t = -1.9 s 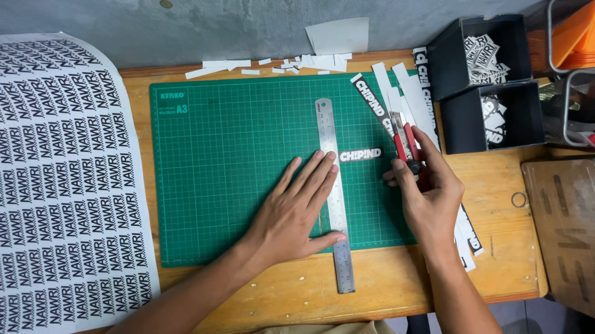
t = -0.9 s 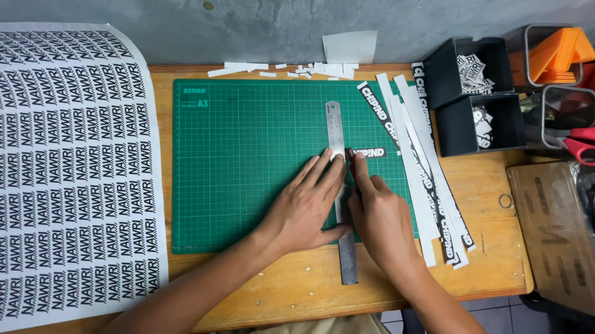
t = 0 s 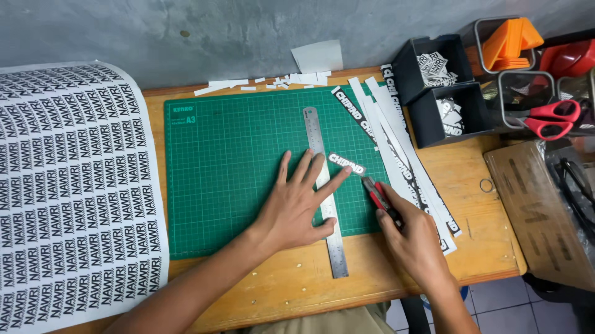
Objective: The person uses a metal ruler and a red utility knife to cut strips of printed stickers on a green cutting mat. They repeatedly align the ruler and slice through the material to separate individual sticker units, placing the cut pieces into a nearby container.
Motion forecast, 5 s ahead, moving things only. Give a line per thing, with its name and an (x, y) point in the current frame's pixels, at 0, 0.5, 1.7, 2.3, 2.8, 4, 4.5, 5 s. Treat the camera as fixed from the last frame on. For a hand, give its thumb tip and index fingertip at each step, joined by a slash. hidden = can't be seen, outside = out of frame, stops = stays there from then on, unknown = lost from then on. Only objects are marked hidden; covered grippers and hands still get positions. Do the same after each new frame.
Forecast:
metal ruler: (325, 192) (327, 195) (327, 195) (327, 195) (327, 195) (310, 201) stops
red utility knife: (380, 200) (386, 204) (444, 185) (507, 176) (500, 159) (361, 126) (355, 112) (344, 99)
single CHIPIND sticker: (347, 164) (347, 165) (407, 140) (474, 136) (455, 132) hidden hidden hidden
small white paper scrap: (376, 148) (376, 148) hidden hidden hidden (332, 106) (330, 101) (320, 85)
left hand: (336, 219)/(350, 168) (338, 220)/(356, 171) (396, 205)/(438, 152) (393, 164)/(435, 113) (395, 193)/(437, 146) (338, 228)/(320, 190) (345, 226)/(327, 188) (345, 223)/(326, 185)
right hand: (382, 212)/(381, 183) (387, 213)/(384, 185) (438, 199)/(452, 166) (500, 188)/(512, 159) (492, 180)/(505, 147) (372, 139)/(360, 121) (363, 126)/(358, 108) (349, 108)/(343, 89)

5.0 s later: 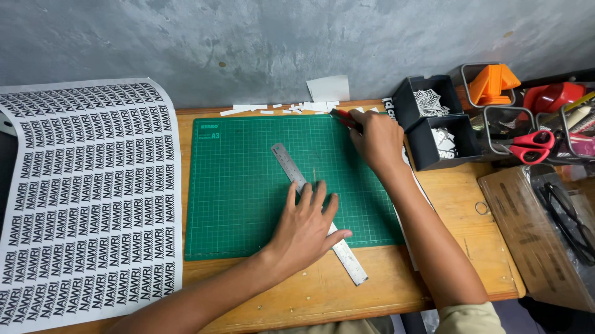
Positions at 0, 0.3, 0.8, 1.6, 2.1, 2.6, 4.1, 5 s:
red utility knife: (351, 123) (356, 126) (387, 166) (344, 182) (343, 159) (343, 165) (327, 180) (322, 184)
long CHIPIND sticker strip: (389, 160) (389, 160) (389, 160) (389, 160) (389, 160) (352, 171) (330, 183) (323, 194)
left hand: (351, 231)/(334, 197) (351, 231)/(333, 197) (334, 241)/(325, 197) (330, 238)/(325, 196) (327, 233)/(323, 196) (329, 233)/(324, 195) (320, 218)/(311, 186) (324, 228)/(317, 194)
right hand: (356, 131)/(351, 115) (360, 136)/(357, 121) (389, 179)/(387, 159) (353, 195)/(342, 164) (354, 174)/(342, 138) (349, 181)/(340, 170) (328, 193)/(319, 181) (322, 195)/(315, 188)

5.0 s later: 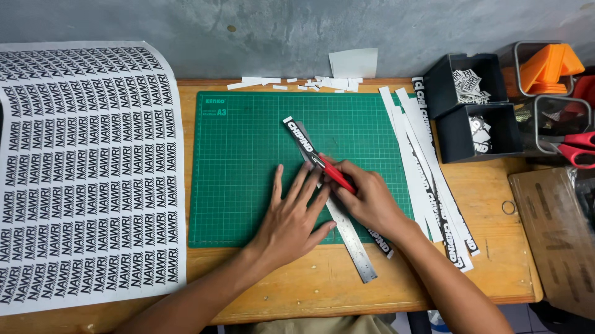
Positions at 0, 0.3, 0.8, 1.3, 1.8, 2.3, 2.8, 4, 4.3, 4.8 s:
metal ruler: (333, 199) (331, 201) (331, 201) (362, 183) (390, 184) (366, 188) (373, 184) stops
red utility knife: (336, 174) (337, 177) (327, 181) (352, 158) (407, 144) (372, 153) (414, 142) (397, 153) stops
long CHIPIND sticker strip: (337, 186) (334, 188) (295, 159) (288, 155) (288, 157) (300, 159) (301, 159) (303, 154) stops
left hand: (335, 222)/(329, 185) (335, 222)/(331, 191) (311, 197)/(297, 161) (304, 197)/(297, 159) (308, 196)/(298, 160) (313, 195)/(303, 165) (378, 196)/(363, 138) (381, 200)/(372, 140) (382, 201)/(373, 140) (382, 203)/(371, 157)
right hand: (336, 186)/(328, 179) (329, 184)/(323, 179) (323, 203)/(336, 187) (355, 183)/(366, 167) (403, 167)/(410, 155) (375, 178)/(379, 161) (406, 157)/(417, 152) (396, 167)/(404, 148) (397, 167)/(403, 147) (396, 168)/(402, 139)

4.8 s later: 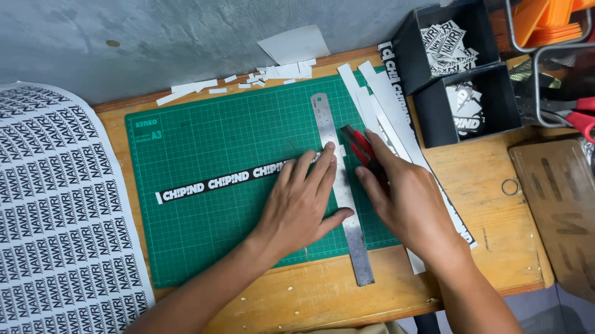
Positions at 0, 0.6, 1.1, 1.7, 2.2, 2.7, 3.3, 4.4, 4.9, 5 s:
metal ruler: (342, 188) (341, 193) (340, 195) (340, 207) (339, 211) (339, 214) (342, 211) (314, 194) stops
red utility knife: (363, 151) (351, 170) (362, 192) (373, 175) (356, 148) (352, 152) (358, 152) (358, 166) stops
long CHIPIND sticker strip: (251, 173) (248, 175) (248, 176) (245, 174) (245, 178) (244, 182) (266, 180) (268, 177) stops
small white paper scrap: hidden hidden hidden (347, 168) (324, 85) (322, 60) stops
left hand: (355, 212)/(334, 160) (351, 217)/(333, 164) (349, 216)/(332, 169) (347, 223)/(329, 181) (335, 230)/(323, 181) (330, 240)/(297, 181) (352, 238)/(347, 182) (331, 222)/(314, 165) stops
right hand: (362, 172)/(368, 132) (355, 191)/(354, 152) (362, 213)/(363, 173) (368, 191)/(361, 155) (350, 172)/(351, 141) (351, 173)/(357, 151) (356, 172)/(365, 148) (354, 181)/(361, 161) stops

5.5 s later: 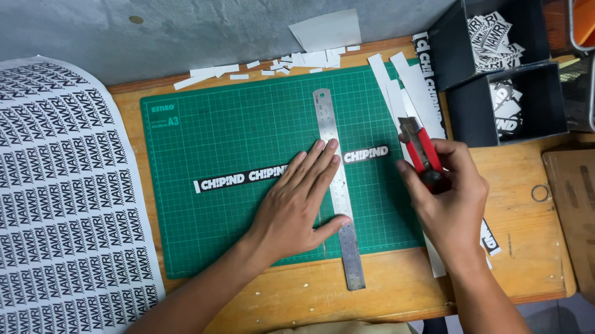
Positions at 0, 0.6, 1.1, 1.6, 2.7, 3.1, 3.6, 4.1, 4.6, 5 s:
red utility knife: (421, 153) (434, 150) (427, 151) (426, 152) (372, 174) (372, 173) (353, 180) (354, 195) (397, 210) (399, 210)
long CHIPIND sticker strip: (291, 170) (292, 170) (291, 169) (291, 169) (291, 167) (289, 167) (289, 166) (264, 171) (266, 170) (268, 168)
single CHIPIND sticker: hidden hidden hidden hidden hidden hidden hidden (381, 203) (375, 223) (375, 222)
left hand: (352, 217)/(341, 155) (352, 217)/(342, 155) (350, 214)/(341, 160) (350, 215)/(341, 159) (351, 219)/(337, 168) (349, 223)/(333, 171) (346, 224)/(333, 172) (344, 223)/(331, 173) (329, 198)/(320, 188) (351, 250)/(350, 245)
right hand: (400, 165)/(424, 152) (411, 160)/(437, 149) (405, 163)/(432, 151) (405, 163)/(429, 150) (369, 198)/(377, 151) (368, 192)/(378, 152) (352, 200)/(356, 159) (356, 219)/(357, 175) (376, 222)/(391, 201) (380, 222)/(404, 201)

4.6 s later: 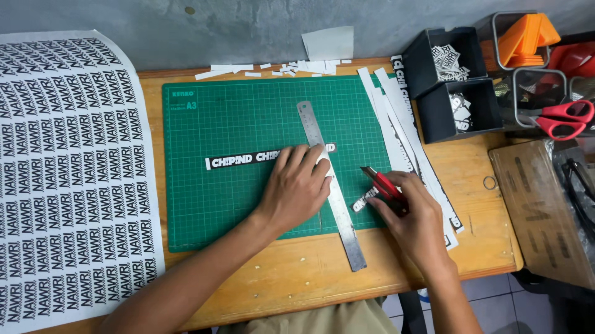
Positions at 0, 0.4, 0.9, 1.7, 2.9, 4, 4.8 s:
metal ruler: (331, 186) (331, 186) (331, 186) (331, 186) (331, 186) (304, 190) (291, 184)
red utility knife: (385, 186) (386, 189) (411, 204) (432, 188) (421, 177) (309, 220) (401, 170)
single CHIPIND sticker: (366, 199) (367, 199) (367, 196) (410, 162) hidden hidden hidden
left hand: (328, 178)/(321, 169) (346, 224)/(345, 219) (351, 225)/(348, 220) (373, 220)/(381, 202) (312, 193)/(303, 146) (284, 187)/(288, 152) (302, 187)/(292, 132)
right hand: (368, 197)/(380, 179) (370, 199)/(389, 181) (409, 207)/(413, 198) (430, 194)/(434, 182) (407, 191)/(417, 172) (308, 228)/(314, 197) (386, 175)/(392, 179)

